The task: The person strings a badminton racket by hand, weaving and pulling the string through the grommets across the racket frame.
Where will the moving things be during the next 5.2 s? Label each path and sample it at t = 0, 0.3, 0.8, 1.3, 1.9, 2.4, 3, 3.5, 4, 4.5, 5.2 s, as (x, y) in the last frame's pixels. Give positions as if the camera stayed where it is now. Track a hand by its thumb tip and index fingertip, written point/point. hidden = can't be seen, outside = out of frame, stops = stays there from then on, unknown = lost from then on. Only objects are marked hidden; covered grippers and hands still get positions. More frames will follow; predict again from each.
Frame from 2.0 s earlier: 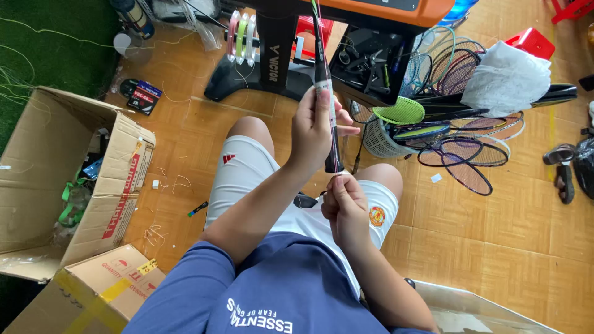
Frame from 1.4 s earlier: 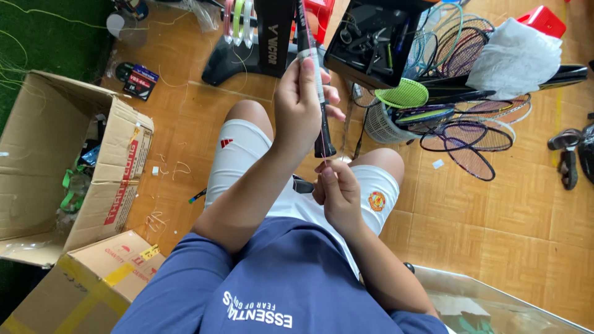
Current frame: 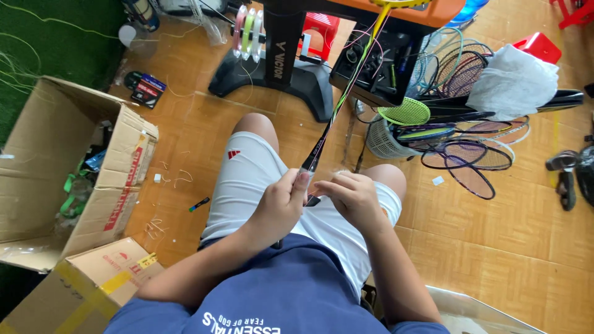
yellow and black badminton racket: (345, 93) (371, 88) (424, 106) (439, 91) (434, 121) (405, 136) (375, 132) (383, 128) (385, 135) (379, 135) (387, 133)
pink racket string: (351, 97) (367, 95) (385, 113) (399, 111) (422, 109) (431, 97) (394, 89) (400, 92) (402, 95) (398, 95) (403, 93)
left hand: (307, 174)/(306, 190) (294, 197)/(288, 210) (303, 218)/(294, 224) (294, 209)/(286, 213) (286, 217)/(278, 221) (363, 170)/(366, 155) (341, 166)/(352, 162) (344, 177)/(354, 151) (368, 164)/(378, 147) (364, 162)/(372, 135) (364, 156)/(375, 128)
right hand: (326, 192)/(318, 186) (340, 178)/(333, 168) (379, 147)/(432, 111) (397, 134)/(499, 106) (402, 143)/(442, 118) (364, 166)/(410, 132) (363, 165)/(412, 126) (384, 151)/(415, 137) (378, 157)/(415, 141) (379, 152)/(419, 140) (387, 157)/(399, 154)

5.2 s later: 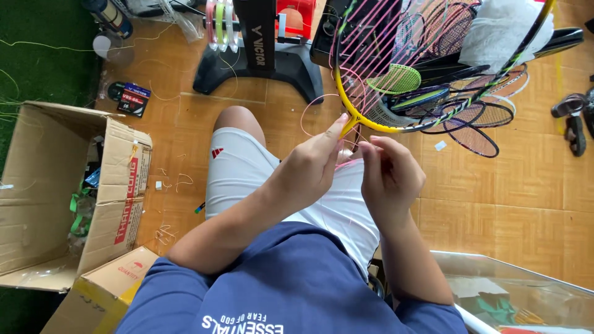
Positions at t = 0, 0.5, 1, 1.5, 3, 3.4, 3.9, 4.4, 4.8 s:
yellow and black badminton racket: (358, 118) (358, 113) (372, 116) (389, 121) (324, 154) (304, 155) (285, 191) (286, 197) (286, 196)
pink racket string: (369, 74) (369, 76) (392, 76) (414, 77) (359, 93) (346, 93) (329, 138) (335, 148) (335, 144)
left hand: (340, 146)/(346, 115) (342, 141)/(347, 115) (353, 145)/(365, 122) (367, 147)/(384, 126) (304, 174)/(311, 149) (287, 177)/(292, 155) (270, 205)/(273, 187) (271, 211)/(274, 194) (270, 209)/(274, 192)
right hand: (365, 142)/(376, 137) (358, 154)/(354, 152) (383, 146)/(378, 143) (399, 146)/(396, 143) (339, 154)/(333, 150) (366, 136)/(356, 136) (406, 130)/(405, 119) (418, 112)/(417, 112) (424, 113)/(421, 111)

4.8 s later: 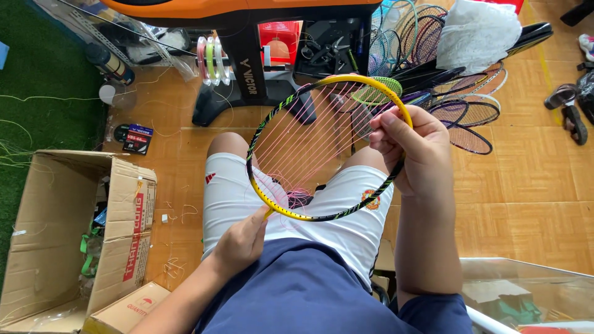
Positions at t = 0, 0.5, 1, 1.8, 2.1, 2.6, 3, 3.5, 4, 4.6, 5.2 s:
yellow and black badminton racket: (277, 207) (276, 207) (277, 206) (270, 210) (273, 211) (272, 208) (274, 209) (271, 211) (271, 213) (272, 206) (287, 183)
pink racket string: (316, 153) (315, 154) (322, 154) (321, 150) (320, 154) (318, 149) (320, 151) (327, 156) (325, 157) (322, 153) (331, 123)
left hand: (266, 223)/(267, 205) (265, 222)/(267, 204) (266, 222)/(267, 207) (260, 226)/(263, 211) (262, 227)/(264, 211) (262, 224)/(265, 208) (262, 225)/(265, 209) (261, 225)/(265, 209) (261, 226)/(266, 211) (261, 222)/(265, 207) (276, 203)/(279, 182)
right hand: (392, 116)/(390, 114) (392, 112)/(389, 111) (422, 100)/(419, 98) (419, 110)/(418, 100) (427, 111)/(430, 101) (415, 111)/(422, 109) (432, 112)/(430, 112) (441, 132)/(439, 133) (441, 130)/(439, 132) (415, 126)/(412, 118) (389, 122)/(392, 112)

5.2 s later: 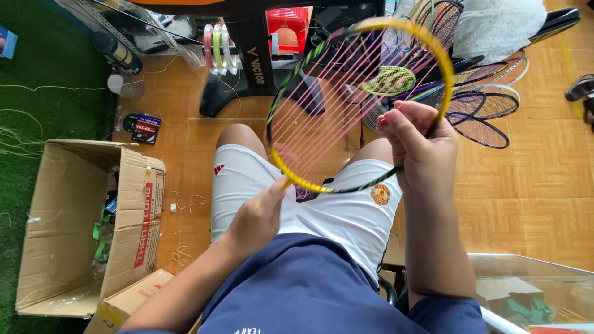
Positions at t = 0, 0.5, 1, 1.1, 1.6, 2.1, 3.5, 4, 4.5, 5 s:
yellow and black badminton racket: (293, 177) (343, 131) (344, 132) (344, 133) (346, 132) (347, 128) (295, 77) (342, 108) (295, 75) (348, 108)
pink racket string: (339, 116) (363, 84) (366, 84) (365, 84) (366, 86) (365, 84) (307, 84) (352, 84) (308, 98) (356, 82)
left hand: (282, 197)/(285, 177) (324, 159)/(331, 128) (326, 161)/(331, 131) (325, 159)/(331, 130) (327, 159)/(335, 129) (329, 155)/(336, 125) (289, 106)/(286, 83) (330, 134)/(330, 102) (291, 105)/(288, 78) (333, 136)/(335, 105)
right hand: (400, 115)/(404, 104) (380, 131)/(378, 123) (378, 132)/(377, 124) (378, 132)/(377, 124) (376, 133)/(375, 124) (372, 132)/(365, 130) (358, 191)/(361, 189) (363, 141)/(362, 142) (382, 331)/(393, 320) (369, 134)/(361, 132)

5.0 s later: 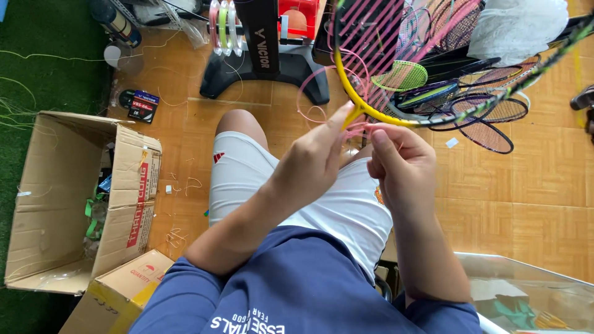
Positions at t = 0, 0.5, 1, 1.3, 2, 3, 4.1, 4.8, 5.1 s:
yellow and black badminton racket: (362, 107) (319, 66) (334, 77) (368, 101) (333, 74) (165, 17) (338, 85) (272, 52) (373, 122)
pink racket string: (371, 79) (327, 81) (340, 66) (379, 78) (340, 59) (297, 49) (348, 70) (276, 60) (401, 79)
left hand: (343, 135)/(348, 102) (310, 96)/(311, 65) (322, 108)/(323, 73) (346, 134)/(355, 96) (321, 110)/(323, 72) (179, 49)/(164, 18) (324, 117)/(324, 80) (271, 90)/(261, 55) (351, 153)/(357, 115)
right hand: (380, 135)/(371, 132) (343, 248)/(339, 252) (371, 155)/(369, 148) (354, 145)/(354, 146) (346, 166)/(342, 153) (505, 134)/(498, 134) (395, 132)/(396, 133) (509, 138)/(530, 123) (379, 153)/(379, 144)

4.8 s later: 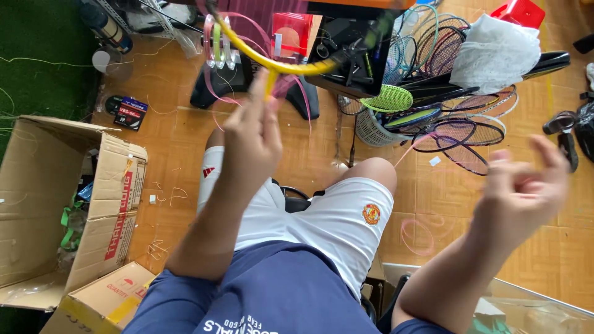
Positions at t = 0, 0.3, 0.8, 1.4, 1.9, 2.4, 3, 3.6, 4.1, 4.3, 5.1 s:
yellow and black badminton racket: (276, 68) (371, 140) (362, 137) (320, 105) (293, 80) (339, 99) (293, 60) (364, 93) (337, 89) (305, 82) (320, 106)
pink racket string: (278, 74) (398, 100) (376, 100) (332, 79) (309, 68) (349, 66) (311, 70) (367, 69) (344, 73) (317, 83) (330, 70)
left hand: (273, 104)/(265, 70) (348, 169)/(356, 132) (341, 164)/(347, 128) (308, 131)/(311, 103) (288, 106)/(285, 79) (326, 133)/(329, 100) (289, 91)/(285, 62) (350, 124)/(354, 89) (327, 116)/(328, 84) (300, 109)/(298, 80) (312, 136)/(311, 104)
right hand: (498, 161)/(517, 147) (375, 169)/(375, 160) (371, 165)/(373, 158) (381, 164)/(381, 160) (473, 174)/(476, 174) (349, 117)/(347, 116) (460, 176)/(463, 175) (398, 129)/(401, 116) (381, 136)/(382, 136) (420, 151)/(420, 152) (340, 133)/(341, 120)

